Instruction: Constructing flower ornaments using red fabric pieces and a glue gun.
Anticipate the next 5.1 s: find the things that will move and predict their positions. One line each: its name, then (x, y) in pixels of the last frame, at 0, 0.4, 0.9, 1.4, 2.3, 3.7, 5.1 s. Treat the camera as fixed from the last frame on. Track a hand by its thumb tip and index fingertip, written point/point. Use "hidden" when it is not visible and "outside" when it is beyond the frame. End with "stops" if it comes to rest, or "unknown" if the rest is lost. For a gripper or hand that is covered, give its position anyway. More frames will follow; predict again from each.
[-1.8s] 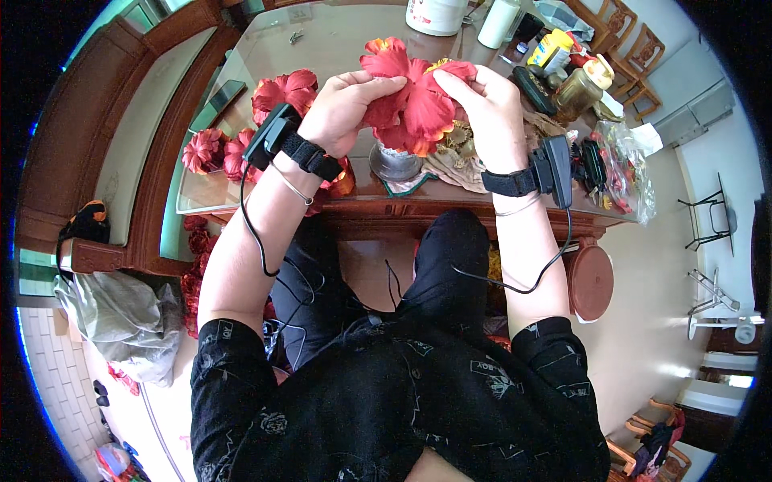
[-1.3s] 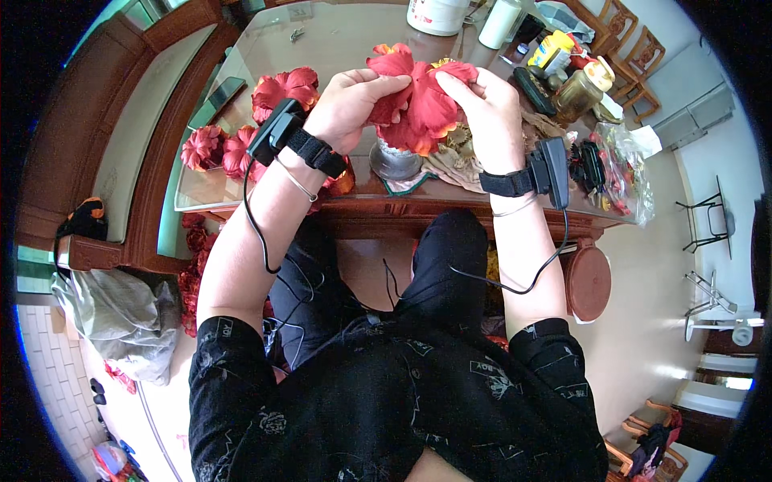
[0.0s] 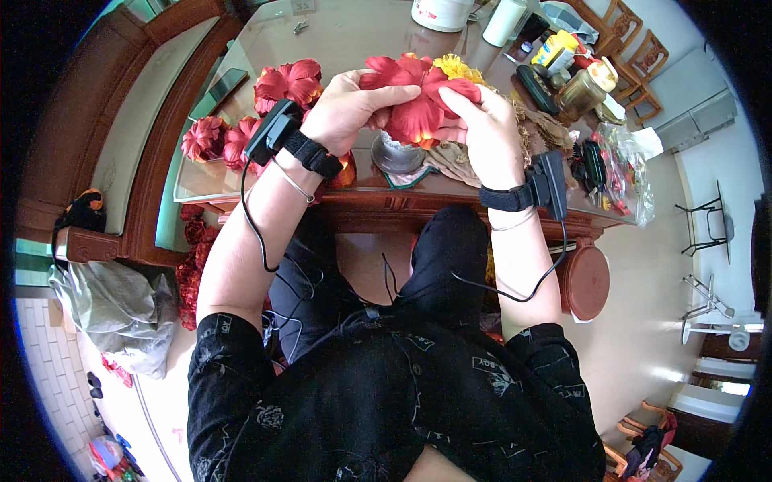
red fabric petal layer: (422, 92) (418, 90) (419, 94) (414, 95) (407, 99) stops
left hand: (410, 87)/(407, 88) (408, 86)/(406, 90) (409, 85)/(409, 86) (373, 83)/(380, 96) (347, 122)/(353, 113) (280, 199)/(280, 189) (290, 196)/(281, 186)
right hand: (451, 90)/(439, 85) (447, 76)/(444, 83) (437, 95)/(437, 99) (461, 94)/(446, 87) (436, 167)/(442, 153) (303, 180)/(309, 159) (302, 161)/(309, 157)

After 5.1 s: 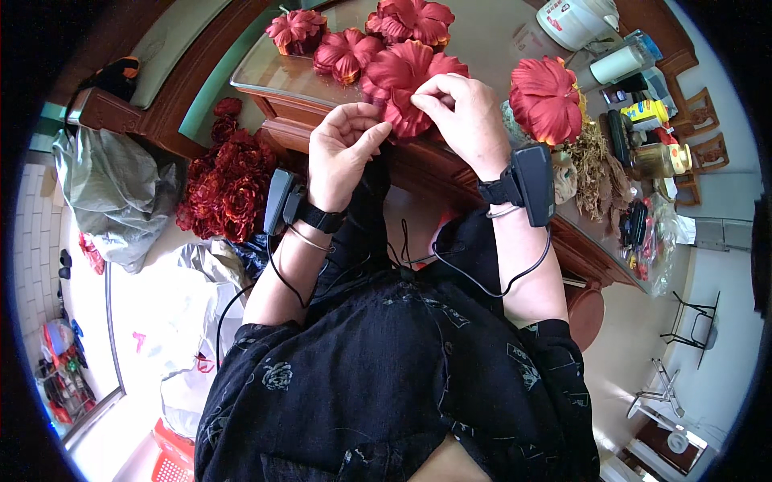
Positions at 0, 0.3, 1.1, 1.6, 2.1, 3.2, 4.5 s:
red fabric petal layer: (408, 82) (405, 82) (445, 27) (426, 80) (427, 83) (472, 77) (461, 121)
left hand: (386, 126)/(377, 111) (393, 117)/(388, 106) (393, 119)/(389, 99) (421, 104)/(423, 91) (417, 105)/(425, 99) (380, 95)/(388, 93) (444, 118)/(453, 112)
right hand: (417, 97)/(423, 97) (420, 97)/(424, 96) (488, 51)/(494, 53) (458, 92)/(460, 93) (455, 98)/(448, 103) (553, 77)/(541, 83) (503, 137)/(546, 110)

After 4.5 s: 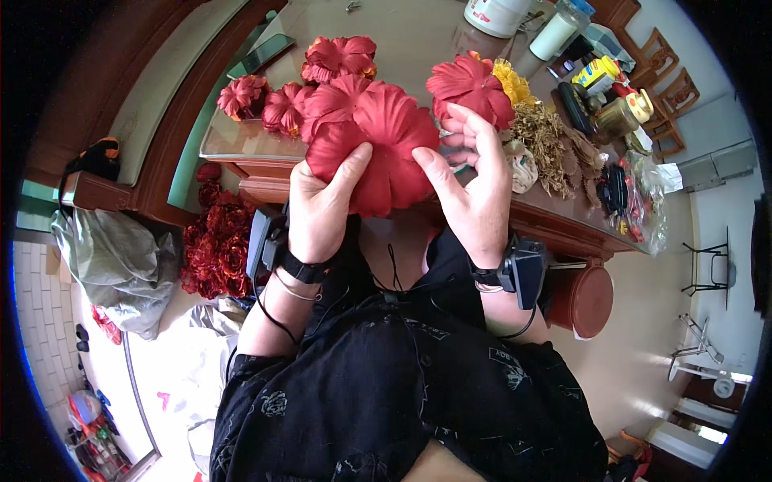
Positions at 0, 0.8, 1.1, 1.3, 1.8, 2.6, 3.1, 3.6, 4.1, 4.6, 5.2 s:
red fabric petal layer: (376, 147) (467, 161) (492, 95) (489, 87) (487, 82) (488, 78) (485, 79) (483, 82) (482, 83) (482, 88) (480, 89)
left hand: (363, 148)/(371, 140) (448, 156)/(451, 155) (471, 86)/(475, 85) (474, 66)/(475, 68) (470, 65)/(471, 67) (472, 63)/(472, 63) (467, 68)/(468, 70) (463, 71)/(466, 71) (458, 66)/(461, 68) (468, 78)/(467, 76) (459, 83)/(461, 79)
right hand: (419, 148)/(457, 108) (488, 165)/(483, 144) (522, 98)/(514, 91) (515, 78)/(514, 73) (509, 73)/(513, 70) (509, 68)/(515, 63) (507, 71)/(516, 64) (514, 77)/(503, 68) (514, 81)/(504, 71) (497, 89)/(500, 88) (499, 104)/(497, 96)

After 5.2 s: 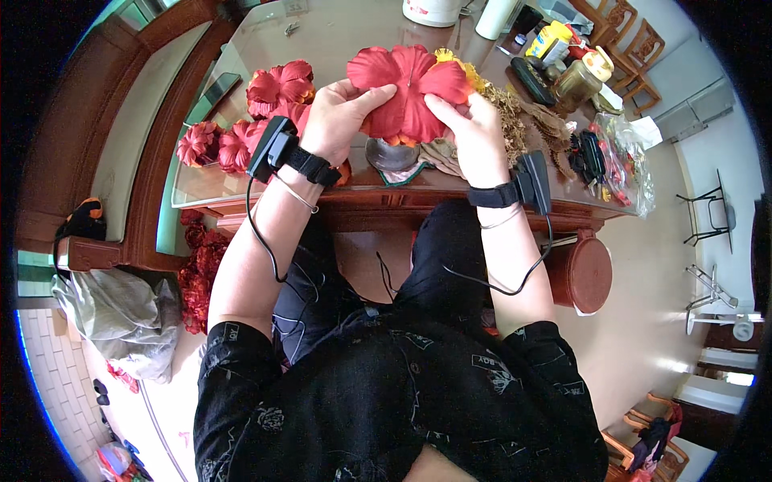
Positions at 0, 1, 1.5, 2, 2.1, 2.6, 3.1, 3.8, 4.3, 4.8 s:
red fabric petal layer: hidden (298, 137) (297, 137) (290, 132) (289, 127) (309, 196) (366, 164) (409, 78) (410, 77) (407, 70)
left hand: (388, 87)/(391, 82) (278, 135)/(258, 124) (266, 132)/(257, 123) (258, 133)/(255, 126) (257, 135)/(255, 128) (291, 195)/(291, 170) (345, 171)/(350, 161) (383, 67)/(391, 70) (382, 61)/(390, 65) (382, 57)/(390, 60)
right hand: (434, 98)/(432, 89) (419, 166)/(417, 165) (402, 180)/(401, 181) (392, 191)/(392, 191) (388, 190)/(389, 186) (356, 195)/(356, 176) (391, 181)/(402, 168) (439, 73)/(437, 75) (436, 64)/(436, 69) (438, 59)/(436, 64)

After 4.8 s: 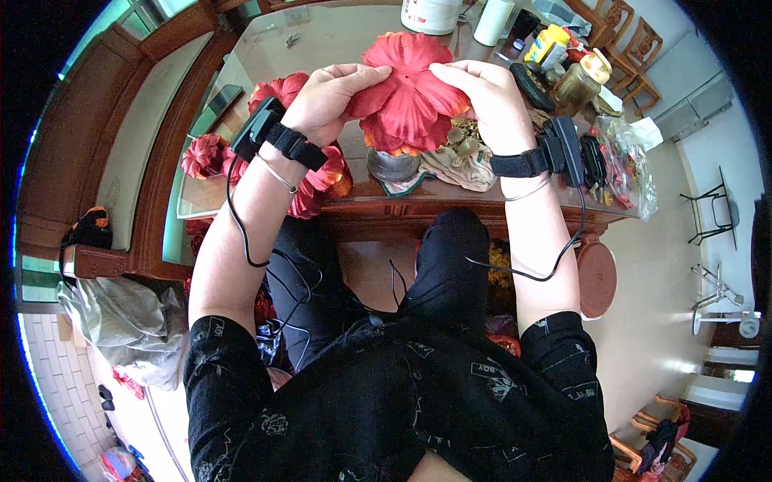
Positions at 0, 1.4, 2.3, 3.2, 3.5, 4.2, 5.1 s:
red fabric petal layer: (407, 82) (407, 102) stops
left hand: (381, 69)/(389, 72) (391, 95)/(391, 99) (387, 93)/(389, 98) (373, 89)/(373, 93) (373, 91)/(373, 96) (384, 102)/(377, 79) (384, 129)/(388, 105)
right hand: (436, 71)/(434, 75) (426, 106)/(432, 101) (434, 110)/(436, 101) (444, 122)/(451, 114) (439, 128)/(447, 123) (462, 104)/(470, 95) (447, 134)/(446, 130)

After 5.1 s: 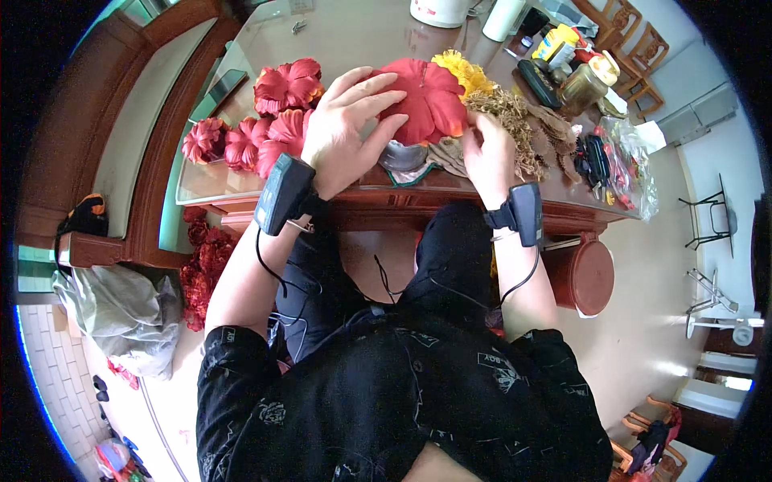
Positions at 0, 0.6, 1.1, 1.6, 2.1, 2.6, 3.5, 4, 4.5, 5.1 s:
small red fabric petal layer: (246, 142) (246, 142) (246, 142) (245, 148) (243, 144) (224, 132) (310, 162) (421, 79) (419, 73) (417, 73)
left hand: (395, 118)/(401, 94) (245, 170)/(246, 164) (258, 203)/(261, 201) (256, 211)/(260, 210) (253, 174)/(243, 159) (256, 172)/(248, 156) (297, 177)/(300, 170) (396, 78)/(405, 80) (399, 71)/(407, 77) (400, 70)/(405, 76)
right hand: (456, 126)/(455, 122) (413, 175)/(417, 166) (254, 146)/(257, 135) (260, 157)/(257, 144) (254, 146)/(257, 142) (230, 109)/(233, 107) (331, 174)/(343, 147) (445, 71)/(436, 71) (440, 65)/(435, 69) (433, 65)/(432, 68)

